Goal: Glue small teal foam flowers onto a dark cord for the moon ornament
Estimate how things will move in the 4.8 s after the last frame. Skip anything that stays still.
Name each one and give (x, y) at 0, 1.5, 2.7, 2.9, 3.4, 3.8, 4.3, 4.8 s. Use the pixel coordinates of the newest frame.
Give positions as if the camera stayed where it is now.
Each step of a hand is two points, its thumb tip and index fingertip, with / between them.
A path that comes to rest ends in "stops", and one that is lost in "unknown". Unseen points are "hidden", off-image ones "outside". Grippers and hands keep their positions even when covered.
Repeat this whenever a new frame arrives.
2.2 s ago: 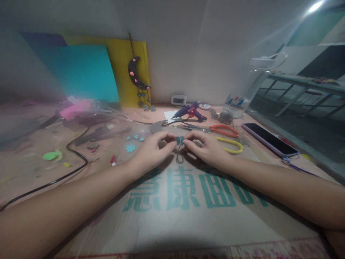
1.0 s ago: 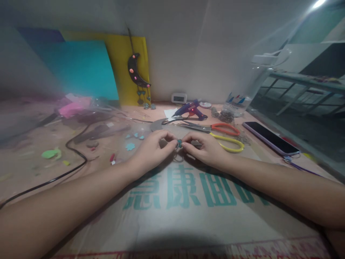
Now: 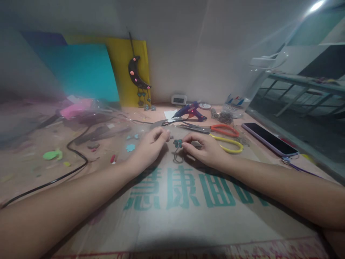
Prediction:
teal foam flower with dark cord: (178, 144) (175, 134) (174, 135) (172, 133) stops
blue hot glue gun: (189, 110) (189, 110) (215, 105) (206, 123) (202, 132) stops
left hand: (169, 131)/(167, 141) (172, 135)/(170, 139) (171, 135)/(171, 139) (169, 133)/(169, 136) (166, 129)/(165, 134) stops
right hand: (183, 144)/(183, 147) (211, 103)/(210, 110) (204, 112)/(202, 120) (194, 128)/(193, 129) (192, 140)/(197, 140) (193, 138)/(204, 139) stops

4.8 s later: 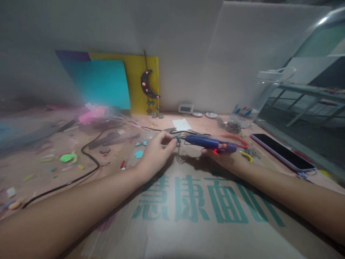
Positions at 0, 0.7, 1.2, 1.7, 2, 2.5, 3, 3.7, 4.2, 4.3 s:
blue hot glue gun: (210, 144) (210, 143) (210, 142) (210, 143) (210, 142) (210, 142) (210, 142) (210, 143) (224, 123) (228, 118)

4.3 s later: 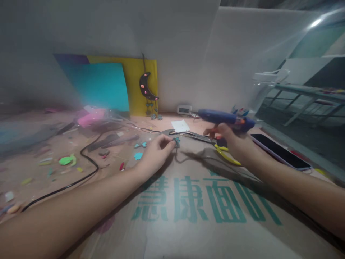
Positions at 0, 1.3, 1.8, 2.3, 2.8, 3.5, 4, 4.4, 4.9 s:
teal foam flower with dark cord: (177, 142) (183, 148) (183, 148) (181, 144) (180, 141) (183, 150) (184, 149) stops
blue hot glue gun: (224, 119) (190, 109) (188, 118) stops
left hand: (175, 142)/(173, 145) (181, 149)/(179, 151) (181, 149)/(179, 152) (178, 144)/(176, 148) (176, 142)/(174, 145) (180, 150)/(178, 154) (181, 149)/(179, 152) (179, 146)/(177, 149) (181, 148)/(179, 150)
right hand: (217, 124)/(209, 133) (187, 112)/(188, 118) (188, 122)/(189, 123) (199, 120)/(203, 119) (179, 152)/(188, 147) (187, 145)/(187, 147) (188, 143)/(185, 145) (186, 147)/(184, 143) (184, 149)/(184, 150)

